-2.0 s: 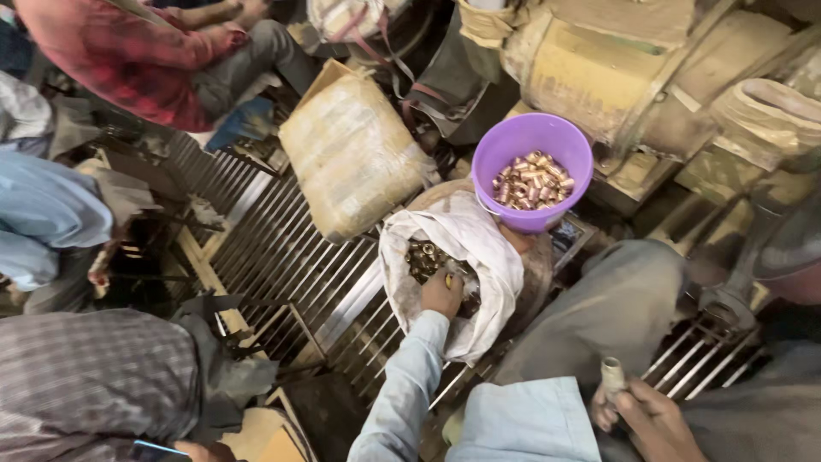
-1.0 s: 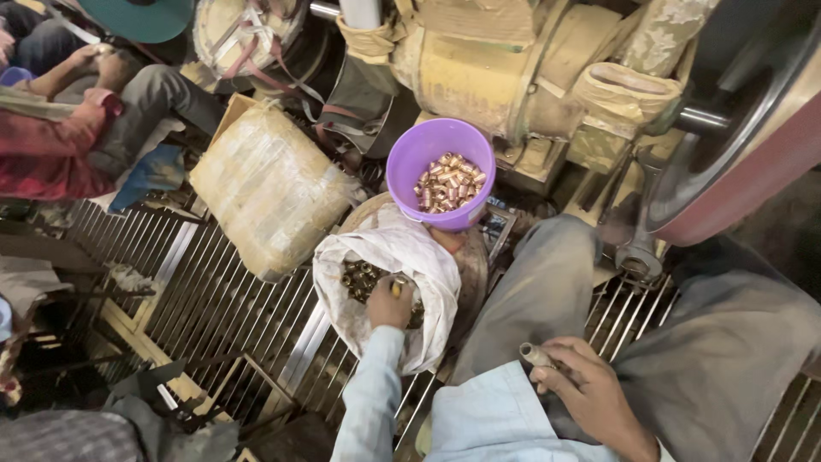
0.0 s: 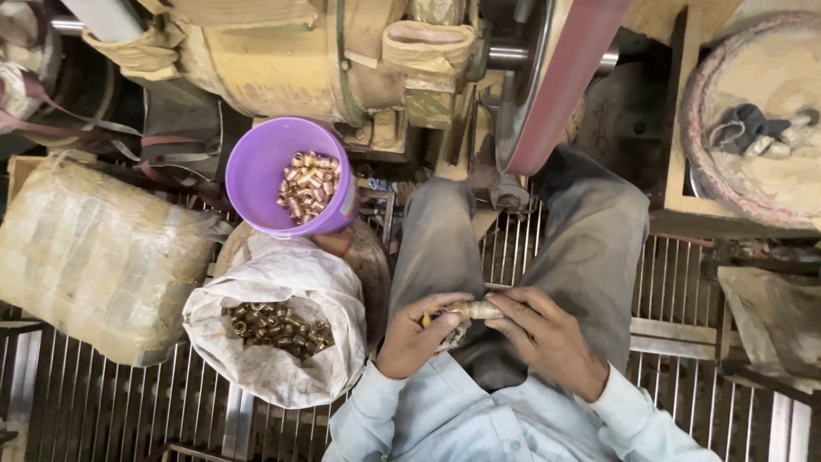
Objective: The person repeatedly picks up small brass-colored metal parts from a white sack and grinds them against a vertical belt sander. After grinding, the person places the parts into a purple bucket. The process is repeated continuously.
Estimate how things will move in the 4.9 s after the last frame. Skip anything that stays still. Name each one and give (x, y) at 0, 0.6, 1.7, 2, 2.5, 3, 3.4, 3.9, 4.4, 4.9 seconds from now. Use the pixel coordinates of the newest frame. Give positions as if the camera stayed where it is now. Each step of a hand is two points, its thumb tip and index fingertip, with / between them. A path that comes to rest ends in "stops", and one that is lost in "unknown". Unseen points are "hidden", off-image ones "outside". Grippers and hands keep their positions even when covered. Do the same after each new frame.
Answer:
tapered grey holder stick: (486, 309) (496, 298) (498, 265) (493, 261) (494, 262) (498, 263) (510, 294) (509, 296) (528, 310) (536, 297)
small brass fitting: (459, 309) (476, 294) (484, 260) (479, 257) (475, 254) (476, 254) (494, 286) (496, 288) (507, 302) (514, 290)
left hand: (455, 317)/(468, 299) (474, 305)/(482, 289) (476, 265)/(484, 245) (481, 263)/(483, 251) (469, 260)/(476, 249) (472, 261)/(474, 249) (411, 243)/(410, 226) (415, 265)/(407, 246) (456, 308)/(462, 309) (505, 299)/(519, 275)
right hand: (494, 325)/(495, 297) (502, 313)/(502, 287) (499, 252)/(498, 278) (502, 251)/(492, 264) (493, 267)/(494, 261) (495, 266)/(491, 261) (511, 308)/(510, 292) (509, 312)/(513, 292) (524, 325)/(534, 300) (535, 310)/(539, 286)

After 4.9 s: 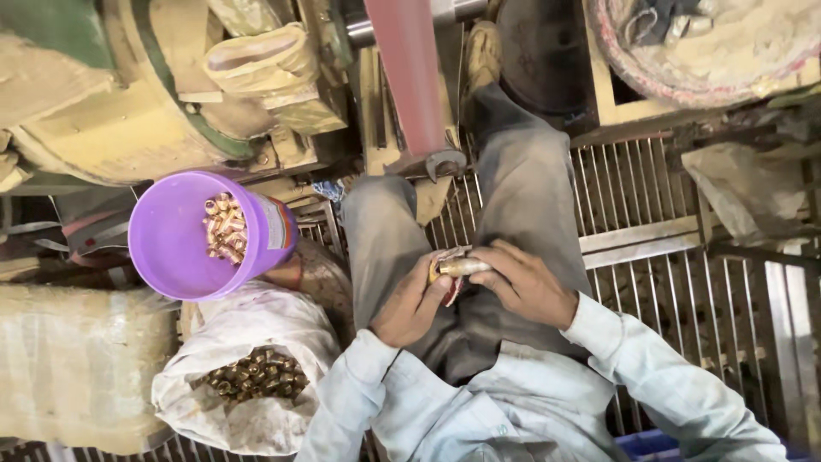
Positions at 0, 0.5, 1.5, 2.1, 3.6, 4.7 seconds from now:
tapered grey holder stick: (473, 266) (453, 188) (441, 167) stops
small brass fitting: (450, 267) (434, 191) (425, 169) stops
left hand: (443, 280)/(450, 250) (432, 203)/(436, 189) (430, 173)/(441, 171) stops
right hand: (476, 279)/(473, 253) (458, 191)/(451, 183) (448, 164)/(453, 173) (447, 158)/(454, 172) (447, 157)/(455, 161) (447, 165)/(446, 158)

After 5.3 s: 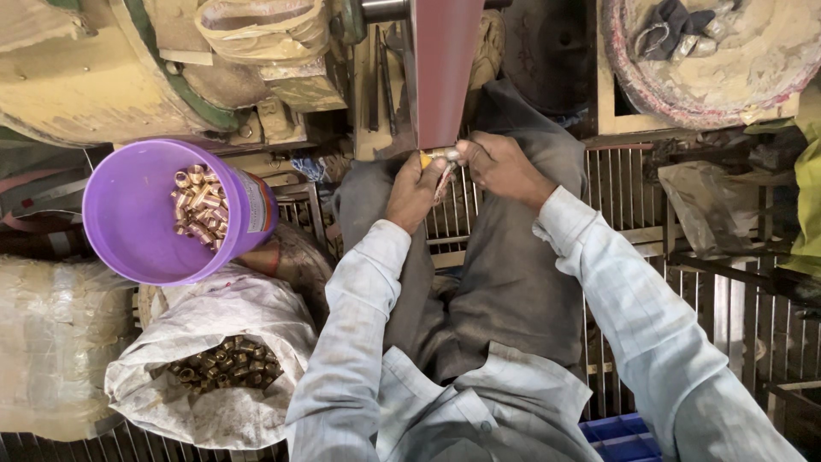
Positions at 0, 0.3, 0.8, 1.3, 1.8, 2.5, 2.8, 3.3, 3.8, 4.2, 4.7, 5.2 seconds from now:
tapered grey holder stick: (452, 154) (455, 155) (470, 159) (455, 153) (450, 155) (457, 158) (461, 172) (460, 157) (456, 154) (457, 157) (468, 232) (473, 271)
small brass fitting: (435, 154) (437, 153) (444, 161) (436, 152) (434, 155) (435, 158) (443, 171) (438, 156) (437, 154) (437, 157) (448, 225) (445, 268)
left hand: (443, 159)/(449, 158) (443, 159)/(449, 157) (450, 173)/(453, 153) (443, 162)/(452, 155) (443, 161)/(449, 156) (442, 165)/(450, 162) (452, 183)/(454, 172) (447, 167)/(453, 157) (446, 162)/(451, 157) (447, 165)/(452, 158) (450, 241)/(453, 211) (440, 284)/(446, 243)
right hand: (460, 143)/(464, 165) (463, 138)/(466, 167) (471, 169)/(470, 152) (467, 160)/(459, 147) (460, 153)/(459, 153) (458, 137)/(463, 165) (471, 174)/(471, 167) (467, 166)/(464, 150) (462, 153)/(464, 151) (463, 140)/(463, 168) (484, 238)/(486, 234) (482, 282)/(487, 258)

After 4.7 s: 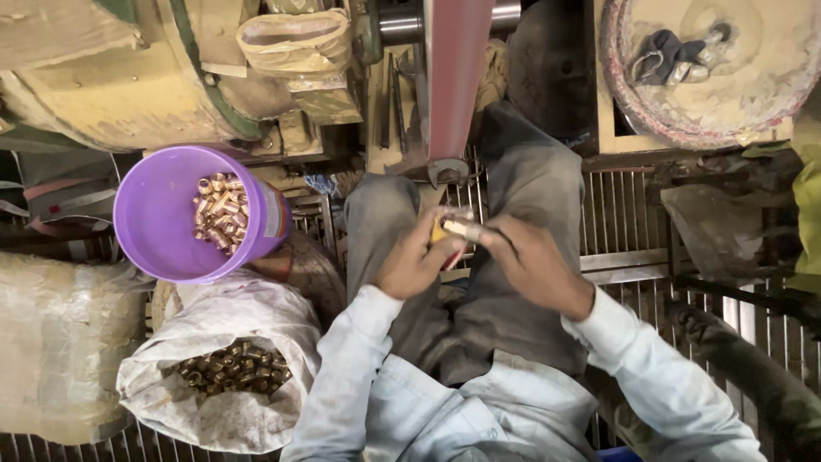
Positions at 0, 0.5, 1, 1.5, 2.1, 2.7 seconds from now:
tapered grey holder stick: (473, 232) (478, 268) (468, 177) (464, 159) (464, 160) (444, 269)
small brass fitting: (454, 226) (451, 264) (445, 179) (443, 162) (445, 160) (424, 259)
left hand: (456, 241)/(459, 213) (447, 278)/(452, 241) (444, 192)/(450, 174) (447, 169)/(457, 161) (450, 168)/(457, 163) (423, 265)/(434, 246)
right hand: (488, 237)/(490, 235) (487, 278)/(491, 256) (474, 184)/(469, 167) (472, 162)/(468, 153) (470, 147)/(475, 171) (454, 263)/(469, 292)

